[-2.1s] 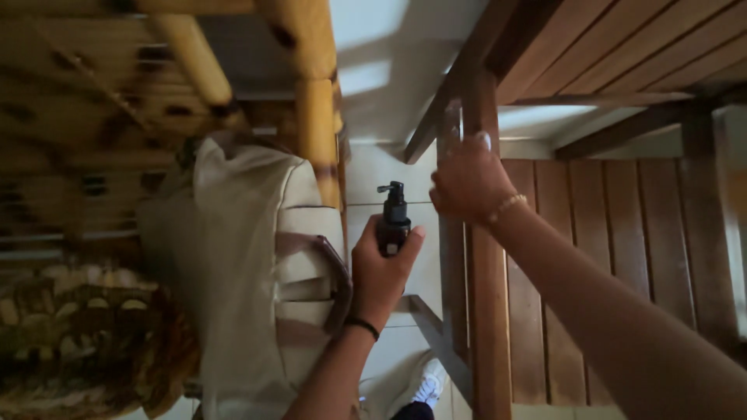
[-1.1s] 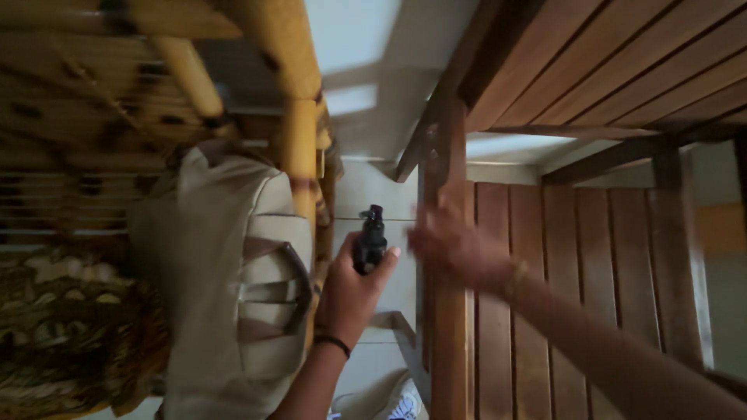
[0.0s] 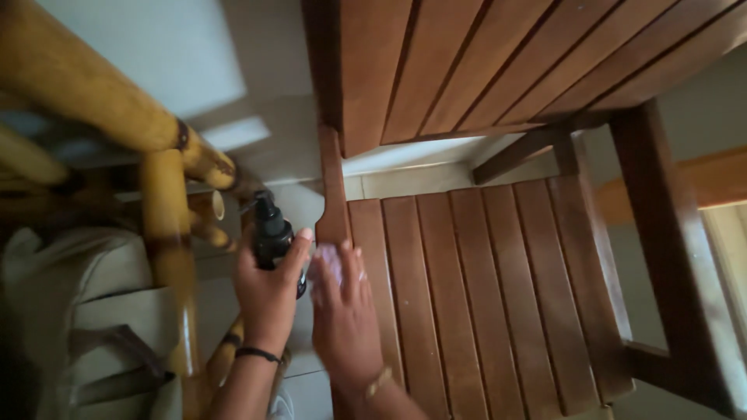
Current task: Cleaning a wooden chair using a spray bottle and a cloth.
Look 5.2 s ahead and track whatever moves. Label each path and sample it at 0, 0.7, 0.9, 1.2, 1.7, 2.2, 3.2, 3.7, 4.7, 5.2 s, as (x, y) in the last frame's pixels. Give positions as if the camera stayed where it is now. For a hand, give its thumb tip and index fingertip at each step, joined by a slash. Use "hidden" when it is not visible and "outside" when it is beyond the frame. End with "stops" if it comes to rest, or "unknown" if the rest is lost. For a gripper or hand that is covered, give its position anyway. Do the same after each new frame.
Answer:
black spray bottle: (274, 243) (319, 261) (369, 276) (389, 239) (353, 216) (414, 241) (413, 222) (412, 241) (447, 245) (503, 244)
light purple cloth: (329, 266) (354, 346) (352, 333) (348, 312) (341, 268) (331, 208) (365, 236) (365, 229) stops
left hand: (305, 235)/(288, 232) (344, 248)/(338, 257) (387, 270)/(382, 274) (407, 226)/(402, 225) (339, 173)/(362, 191) (325, 214)/(317, 198) (359, 249)/(361, 236) (368, 241)/(364, 231) stops
right hand: (319, 292)/(322, 255) (347, 359)/(353, 349) unknown

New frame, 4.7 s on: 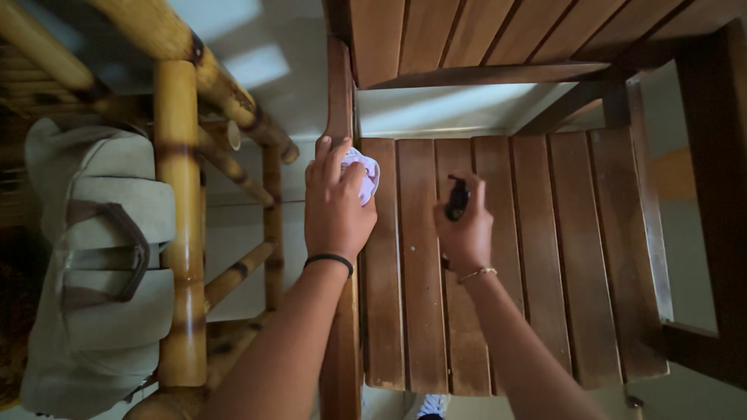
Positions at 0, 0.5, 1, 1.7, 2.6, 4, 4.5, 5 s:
black spray bottle: (456, 208) (521, 213) (632, 223) (440, 264) (567, 292) (473, 378) (655, 384) (565, 344)
light purple cloth: (361, 175) (366, 176) (367, 176) (365, 176) (371, 174) (450, 323) (499, 331) (547, 310)
left hand: (361, 191)/(362, 178) (366, 191)/(366, 174) (368, 190)/(368, 169) (367, 192)/(365, 175) (372, 186)/(369, 165) (442, 322)/(450, 315) (493, 330)/(498, 321) (556, 313)/(537, 319)
right hand: (436, 206)/(454, 175) (501, 207)/(526, 182) (609, 209)/(654, 193) (428, 264)/(443, 235) (548, 290)/(572, 264) (462, 377)/(468, 350) (636, 363)/(672, 353) (553, 320)/(588, 292)

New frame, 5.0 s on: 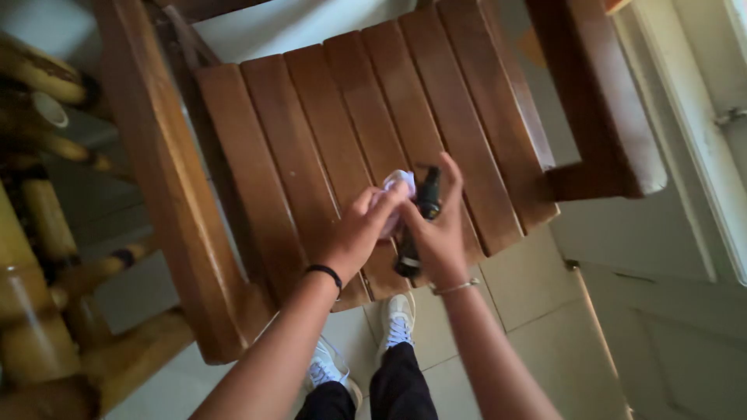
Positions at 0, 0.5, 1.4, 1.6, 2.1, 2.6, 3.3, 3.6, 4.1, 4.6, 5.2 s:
black spray bottle: (420, 219) (358, 172) (88, 100) (84, 85) (93, 75) (95, 72) (99, 73) (104, 86) (143, 159) (138, 157) (150, 180)
light purple cloth: (398, 191) (338, 160) (204, 36) (177, 54) (216, 151) (215, 123) (209, 144) (224, 195) (222, 107) (205, 86) (255, 198)
left hand: (399, 190)/(397, 205) (393, 183)/(342, 141) (131, 107)/(103, 87) (128, 88)/(85, 62) (126, 80)/(74, 53) (129, 83)/(74, 59) (129, 79)/(83, 58) (144, 100)/(107, 86) (173, 158)/(135, 150) (168, 158)/(124, 142) (181, 181)/(143, 176)
right hand: (402, 199)/(433, 161) (366, 166)/(346, 160) (228, 59)/(207, 26) (183, 89)/(155, 55) (216, 206)/(194, 167) (197, 159)/(172, 121) (205, 196)/(181, 156) (218, 244)/(198, 210) (209, 158)/(188, 127) (211, 135)/(183, 105) (241, 244)/(221, 207)

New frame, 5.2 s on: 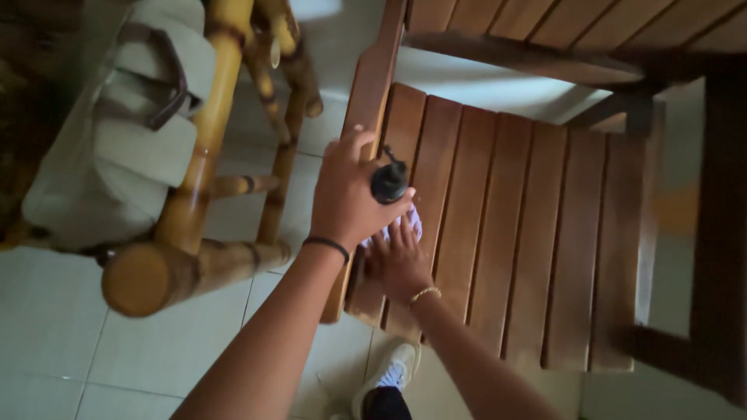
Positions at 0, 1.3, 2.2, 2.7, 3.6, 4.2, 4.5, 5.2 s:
black spray bottle: (389, 182) (364, 191) (375, 203) (379, 242) (376, 256) (368, 260) (369, 258) (376, 243)
light purple cloth: (403, 228) (403, 103) (387, 233) (370, 290) (394, 214) (411, 107) (411, 120) (392, 306)
left hand: (408, 195)/(385, 177) (388, 196)/(362, 185) (390, 223)/(361, 154) (386, 262)/(374, 204) (386, 273)/(367, 191) (383, 276)/(366, 206) (381, 272)/(363, 221) (388, 262)/(372, 238)
right hand: (368, 256)/(374, 219) (378, 128)/(385, 88) (378, 267)/(368, 241) (388, 313)/(362, 289) (390, 256)/(389, 221) (396, 126)/(404, 99) (409, 154)/(408, 127) (412, 336)/(381, 323)

